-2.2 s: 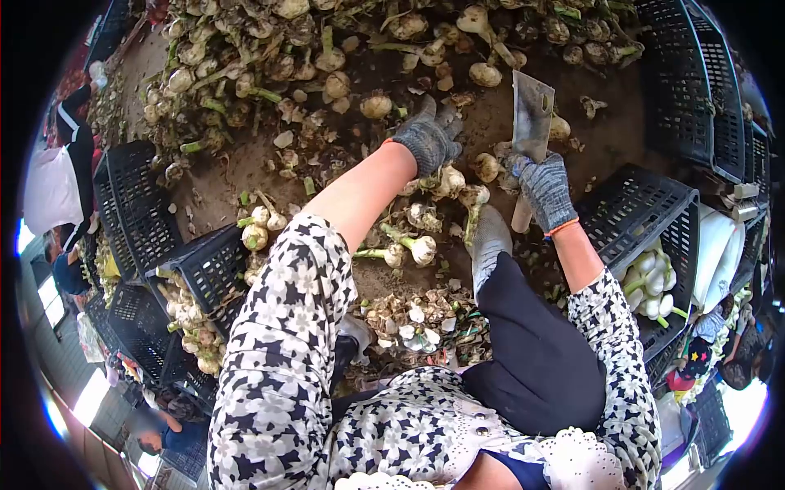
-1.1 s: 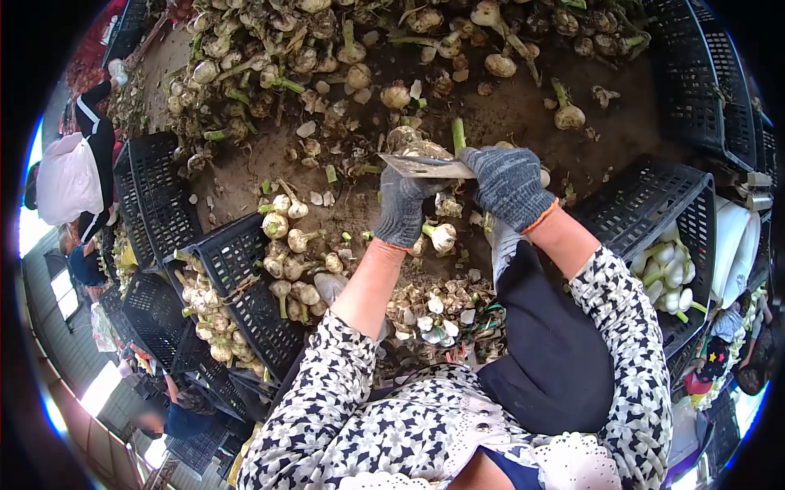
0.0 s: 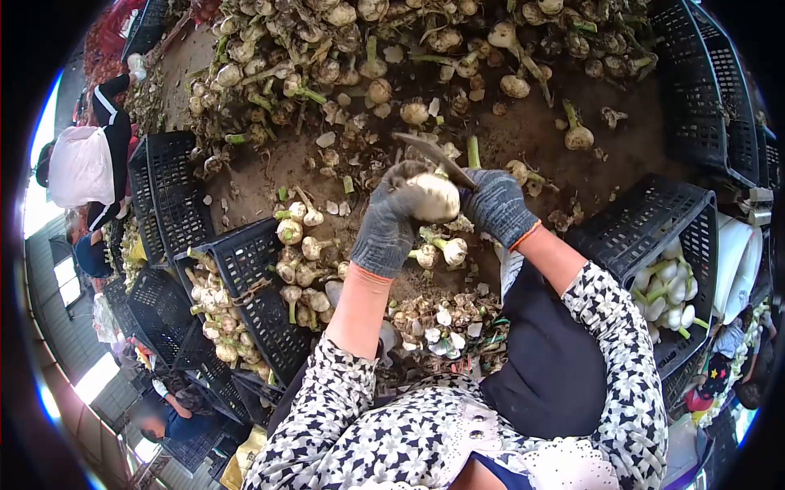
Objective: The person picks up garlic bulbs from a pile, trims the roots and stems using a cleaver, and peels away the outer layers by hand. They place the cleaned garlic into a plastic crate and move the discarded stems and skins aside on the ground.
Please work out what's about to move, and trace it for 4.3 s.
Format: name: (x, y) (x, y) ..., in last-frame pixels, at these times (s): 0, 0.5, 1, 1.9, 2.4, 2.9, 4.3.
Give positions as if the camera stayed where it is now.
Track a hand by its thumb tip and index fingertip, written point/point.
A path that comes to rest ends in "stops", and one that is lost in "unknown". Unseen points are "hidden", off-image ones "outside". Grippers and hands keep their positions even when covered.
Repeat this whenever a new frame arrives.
cleaver: (442, 160) (435, 169) (496, 135) (419, 196) (430, 185) (441, 174) (470, 118)
garlic bulb: (423, 157) (423, 157) (423, 155) (421, 179) (448, 205) (436, 199) hidden
left hand: (420, 184)/(422, 166) (442, 226)/(441, 202) (425, 179)/(407, 151) (445, 199)/(427, 176) (462, 213)/(435, 168) (441, 187)/(435, 172) (427, 130)/(416, 118)
right hand: (462, 189)/(463, 181) (475, 187)/(478, 181) (499, 170)/(509, 169) (467, 201)/(460, 184) (513, 174)/(519, 177) (468, 199)/(468, 189) (493, 143)/(496, 139)

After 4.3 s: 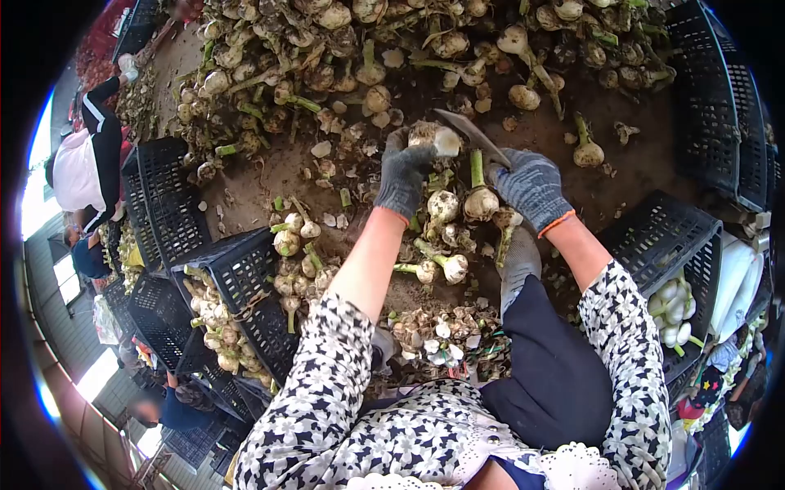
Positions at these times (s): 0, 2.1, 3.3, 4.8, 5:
cleaver: (476, 137) (503, 135) (467, 198) (427, 196) (484, 156)
garlic bulb: (426, 136) (408, 224) (429, 252) hidden hidden
garlic bulb: hidden hidden hidden (413, 195) (413, 220)
left hand: (429, 149)/(417, 132) (427, 210)/(412, 181) (443, 253)/(442, 225) (432, 213)/(428, 194) (451, 239)/(422, 195)
right hand: (501, 167)/(503, 160) (517, 174)/(521, 176) (487, 213)/(494, 206) (477, 198)/(468, 182) (490, 201)/(492, 198)

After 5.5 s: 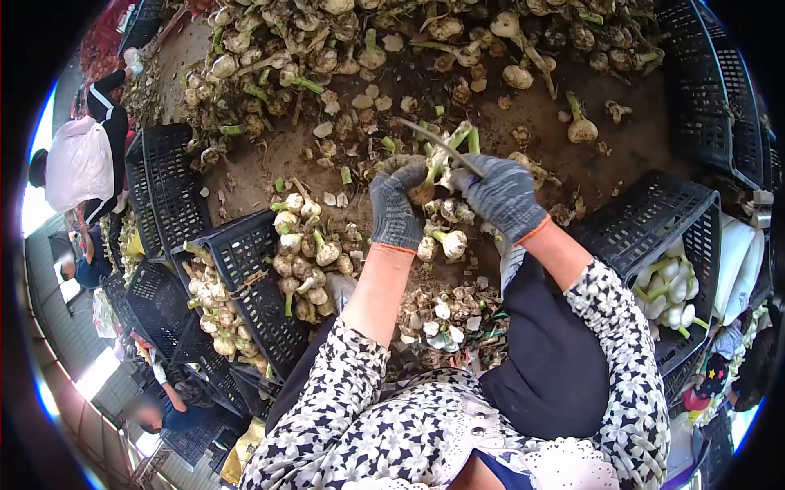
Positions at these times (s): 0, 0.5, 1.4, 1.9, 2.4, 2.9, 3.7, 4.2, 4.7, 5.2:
cleaver: (445, 148) (502, 90) (508, 107) (425, 182) (467, 123) (439, 158) (572, 97) (511, 118) (431, 193) (466, 137)
garlic bulb: (516, 76) (516, 76) (422, 154) (421, 164) (445, 150) (437, 192) hidden hidden hidden hidden
garlic bulb: (583, 131) (583, 131) (583, 131) (583, 131) (583, 131) (583, 131) (549, 123) (430, 173) (429, 175) (449, 164)
left hand: (420, 172)/(422, 163) (338, 243)/(324, 219) (440, 155)/(426, 135) (446, 184)/(430, 161) (459, 173)/(436, 134) (456, 196)/(451, 174) (436, 201)/(431, 159) (452, 190)/(440, 155) (440, 185)/(435, 171) (461, 178)/(437, 144)
right hand: (465, 173)/(464, 164) (522, 111)/(523, 101) (483, 151)/(469, 146) (473, 189)/(462, 168) (463, 181)/(462, 181) (471, 175)/(473, 167) (552, 124)/(548, 122) (486, 167)/(479, 170) (473, 200)/(471, 185) (467, 190)/(470, 191)

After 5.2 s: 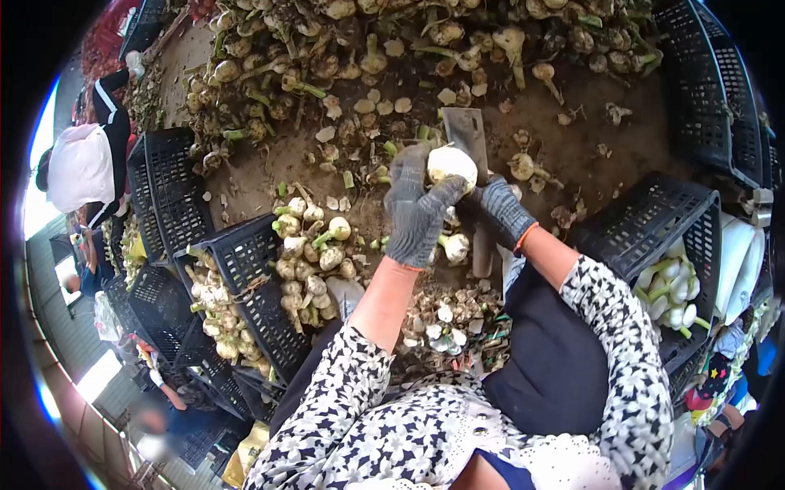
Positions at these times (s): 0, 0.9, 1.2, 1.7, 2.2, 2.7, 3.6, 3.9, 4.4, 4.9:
cleaver: (467, 141) (567, 84) (594, 87) (544, 102) (443, 178) (469, 142) (457, 155) (535, 120) (527, 129) (446, 188)
garlic bulb: hidden hidden hidden (492, 131) (441, 161) (451, 176) (431, 199) hidden hidden hidden
large garlic bulb with thick green stem: (479, 181) (479, 181) (479, 181) (479, 181) (479, 181) (479, 181) (479, 181) (479, 181) (482, 176) (449, 171)
left hand: (463, 182)/(439, 148) (349, 228)/(338, 210) (331, 243)/(323, 226) (512, 157)/(490, 116) (458, 174)/(449, 155) (483, 187)/(463, 158) (434, 184)/(436, 173) (360, 248)/(351, 210) (484, 189)/(484, 161) (463, 182)/(458, 165)
right hand: (469, 194)/(471, 195) (574, 116)/(580, 119) (600, 109)/(610, 111) (529, 123)/(510, 120) (491, 188)/(485, 168) (512, 177)/(517, 170) (488, 179)/(492, 176) (521, 155)/(525, 163) (527, 160)/(532, 158) (493, 203)/(488, 186)

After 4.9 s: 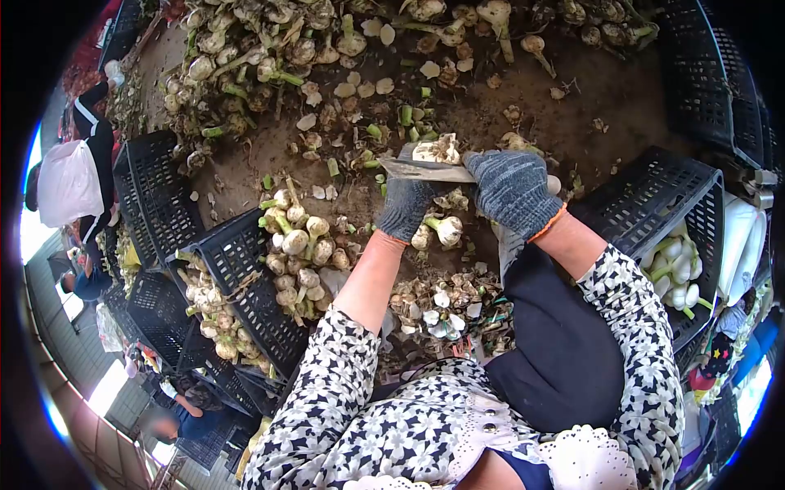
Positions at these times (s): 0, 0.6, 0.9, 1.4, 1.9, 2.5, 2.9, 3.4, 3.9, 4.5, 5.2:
cleaver: (433, 171) (488, 101) (446, 121) (446, 145) (487, 116) (427, 179) (416, 183) (424, 157) (432, 133) (467, 122) (475, 136)
large garlic bulb with thick green stem: (435, 153) (417, 172) (425, 159) (377, 234) (360, 240) (348, 244) stops
garlic bulb: (431, 165) (431, 165) (431, 165) (431, 165) (432, 166) (414, 161) (415, 162) (411, 212) (425, 172) (337, 215) hidden
garlic bulb: (451, 201) (451, 201) (451, 201) (451, 201) (451, 201) (451, 201) (451, 201) (451, 201) (451, 201) (451, 201) (436, 191)
left hand: (450, 163)/(444, 146) (438, 177)/(418, 142) (425, 157)/(420, 131) (367, 202)/(374, 188) (431, 179)/(407, 157) (437, 196)/(426, 161) (432, 180)/(426, 167) (383, 194)/(405, 172) (424, 169)/(420, 143) (369, 228)/(363, 198) (453, 207)/(442, 178)
right hand: (484, 184)/(478, 167) (492, 145)/(496, 142) (449, 177)/(452, 166) (479, 161)/(486, 154) (490, 156)/(507, 156) (472, 193)/(468, 177) (464, 185)/(464, 173) (511, 158)/(509, 152) (450, 177)/(451, 166) (489, 155)/(498, 149) (495, 166)/(501, 155)

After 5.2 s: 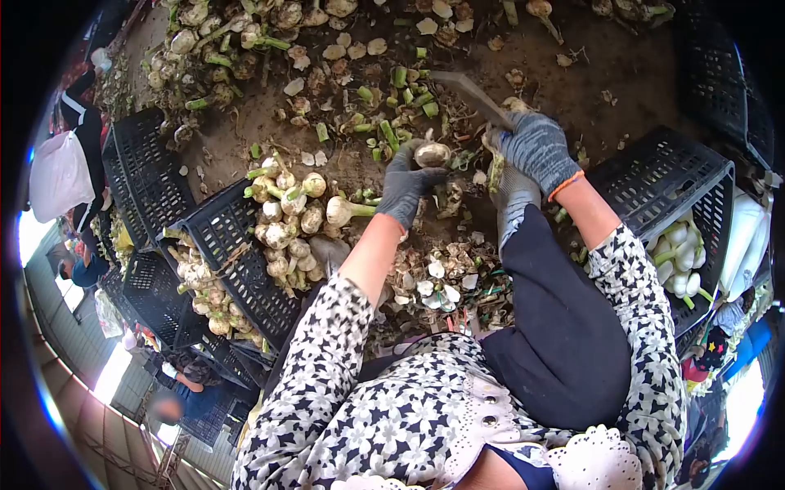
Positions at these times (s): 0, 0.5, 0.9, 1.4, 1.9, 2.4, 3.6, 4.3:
cleaver: (473, 98) (415, 161) (419, 143) (424, 123) (464, 87) (481, 93) (445, 96) (477, 90)
garlic bulb: (430, 156) (419, 143) (427, 173) (418, 159) (333, 180) hidden hidden hidden
garlic bulb: (442, 199) (442, 199) (442, 199) (442, 199) (442, 199) (450, 188) (433, 132) hidden
left hand: (448, 173)/(437, 143) (442, 162)/(423, 137) (454, 180)/(420, 135) (416, 133)/(414, 118) (363, 204)/(352, 163) (457, 205)/(454, 168) (442, 140)/(424, 110) (350, 213)/(334, 182)
right hand: (495, 131)/(502, 119) (468, 165)/(465, 154) (501, 133)/(504, 130) (456, 151)/(455, 140) (487, 130)/(495, 126) (490, 130)/(497, 123) (466, 155)/(470, 147) (489, 131)/(503, 127)

